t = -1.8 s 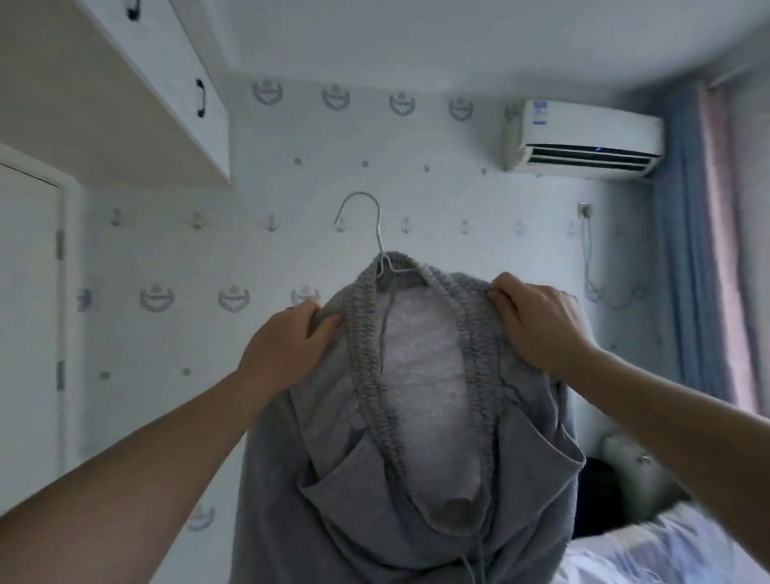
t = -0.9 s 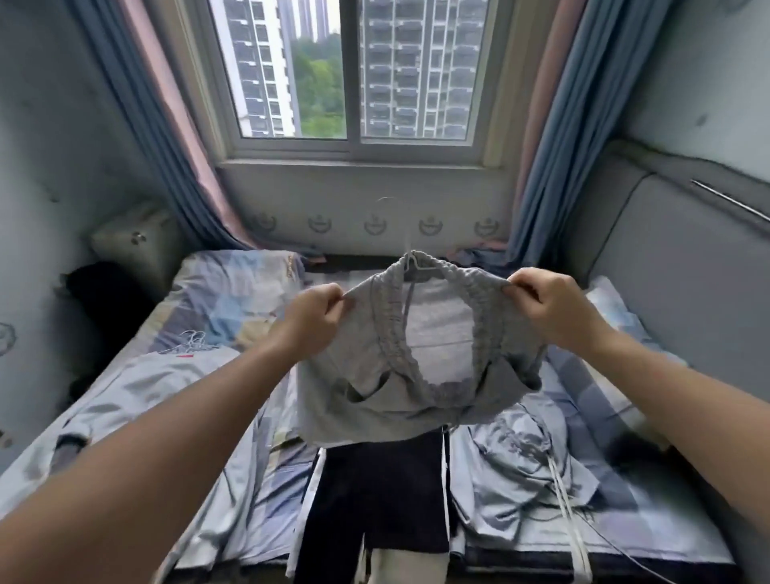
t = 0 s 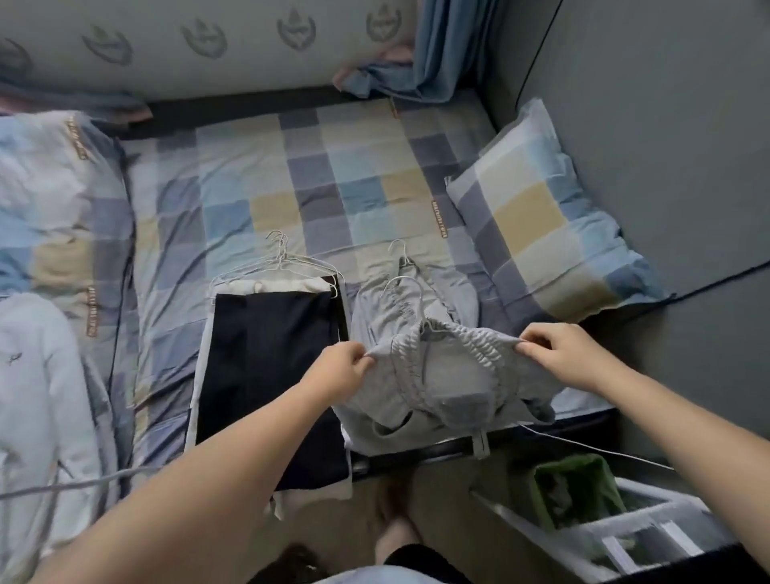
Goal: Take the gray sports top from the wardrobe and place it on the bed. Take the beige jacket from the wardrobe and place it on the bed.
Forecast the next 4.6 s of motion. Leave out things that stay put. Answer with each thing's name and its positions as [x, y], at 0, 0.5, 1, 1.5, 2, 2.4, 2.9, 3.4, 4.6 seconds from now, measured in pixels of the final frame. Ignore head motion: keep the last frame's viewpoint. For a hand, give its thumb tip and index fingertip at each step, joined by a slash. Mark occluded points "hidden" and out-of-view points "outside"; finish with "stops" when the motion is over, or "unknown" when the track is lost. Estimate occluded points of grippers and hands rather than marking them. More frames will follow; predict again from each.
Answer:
gray sports top on hanger: [439, 385] [424, 362] [416, 338] [409, 341] [409, 341] [409, 341] [409, 341] hidden hidden
left hand: [371, 355]/[360, 370] [379, 301]/[373, 306] [384, 316]/[368, 299] [375, 345]/[364, 312] [325, 429]/[336, 370] outside/[452, 537] unknown
right hand: [515, 346]/[520, 356] [487, 301]/[487, 306] [460, 315]/[473, 300] [434, 328]/[450, 302] [381, 446]/[430, 414] outside unknown

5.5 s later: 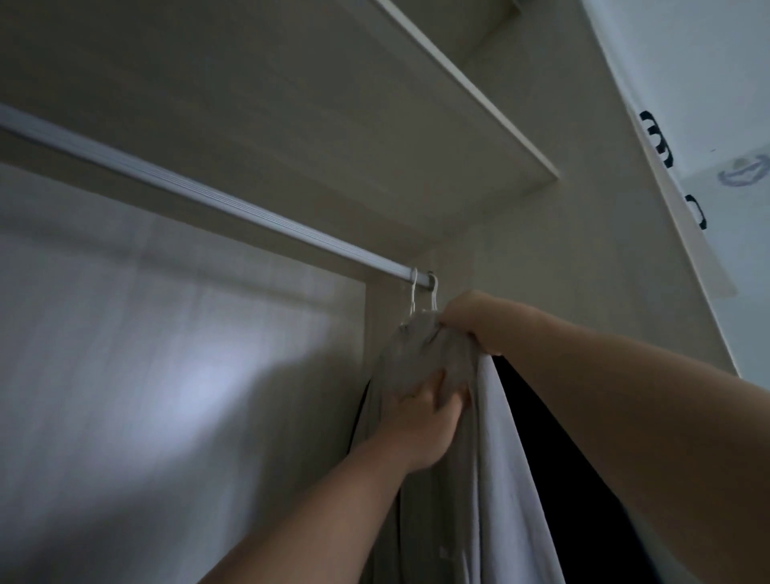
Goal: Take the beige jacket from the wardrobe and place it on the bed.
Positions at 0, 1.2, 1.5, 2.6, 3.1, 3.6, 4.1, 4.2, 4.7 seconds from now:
beige zip jacket on hanger: [445, 482] outside outside hidden hidden hidden hidden hidden hidden
left hand: [464, 387]/[444, 365] [650, 332]/[578, 295] outside unknown
right hand: [442, 317]/[446, 331] outside outside unknown

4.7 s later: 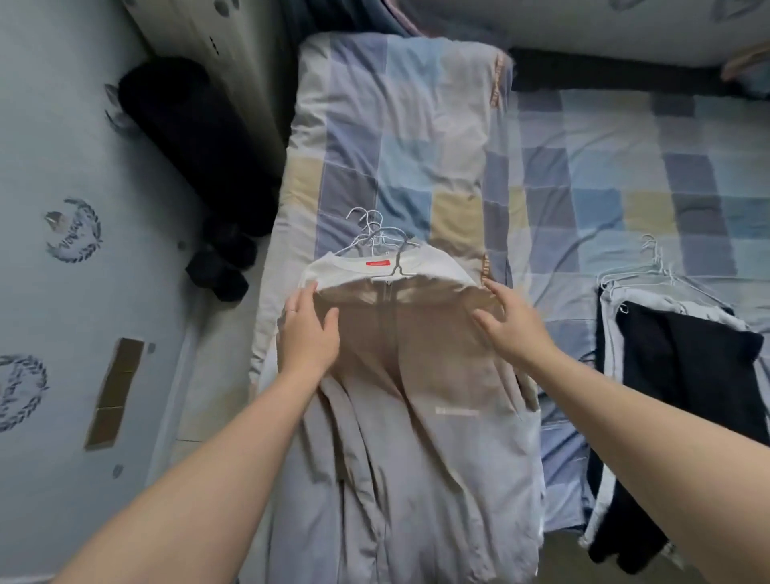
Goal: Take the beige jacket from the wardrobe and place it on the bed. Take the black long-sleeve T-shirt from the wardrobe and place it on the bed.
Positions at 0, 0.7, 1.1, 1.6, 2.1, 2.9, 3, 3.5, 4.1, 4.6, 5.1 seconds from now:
beige zip jacket on hanger: [409, 427] [428, 443] [428, 443] [428, 443] hidden hidden hidden hidden hidden hidden hidden
left hand: [331, 310]/[313, 287] [523, 423]/[495, 349] outside outside unknown
right hand: [477, 311]/[483, 285] [604, 416]/[643, 374] outside outside unknown

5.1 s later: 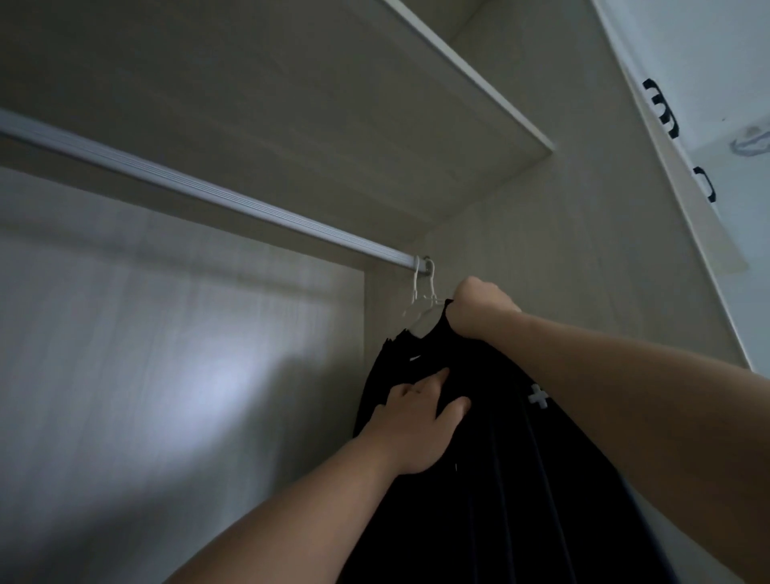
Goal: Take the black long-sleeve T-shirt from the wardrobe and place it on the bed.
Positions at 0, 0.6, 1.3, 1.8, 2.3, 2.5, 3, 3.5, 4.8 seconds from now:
black long-sleeve T-shirt on hanger: [451, 488] [448, 451] outside hidden hidden hidden hidden hidden hidden
left hand: [465, 396]/[449, 360] [423, 336]/[401, 301] [740, 252]/[680, 216] outside unknown
right hand: [460, 305]/[464, 307] [488, 264]/[487, 267] outside unknown

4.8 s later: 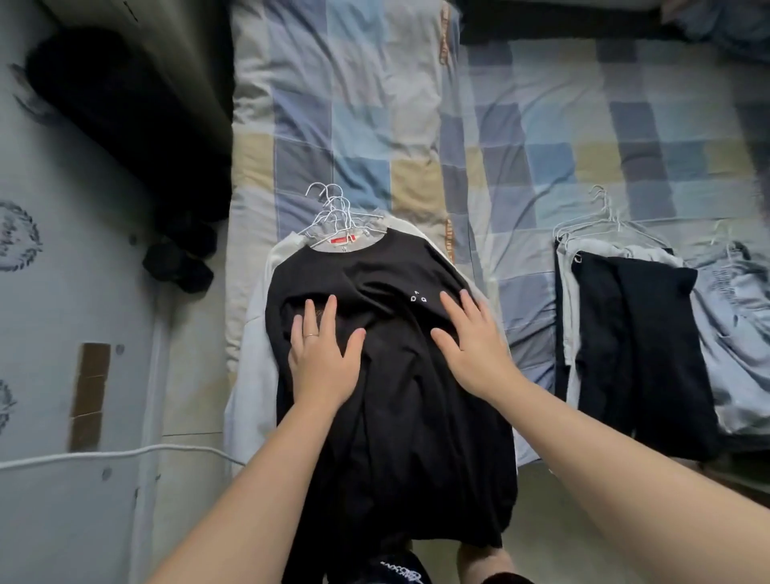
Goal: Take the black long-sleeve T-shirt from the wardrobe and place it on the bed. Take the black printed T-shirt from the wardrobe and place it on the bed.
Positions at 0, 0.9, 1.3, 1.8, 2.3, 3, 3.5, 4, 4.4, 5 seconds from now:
left hand: [358, 329]/[329, 296] outside/[757, 481] outside outside unknown
right hand: [436, 328]/[445, 291] outside outside unknown

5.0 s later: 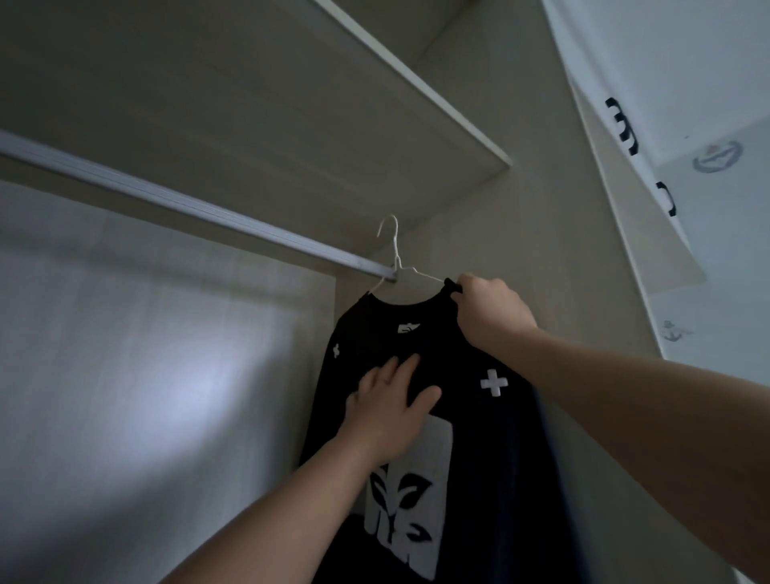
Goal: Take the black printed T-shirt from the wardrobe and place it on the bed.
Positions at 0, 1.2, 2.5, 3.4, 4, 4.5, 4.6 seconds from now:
left hand: [436, 384]/[416, 350] outside unknown

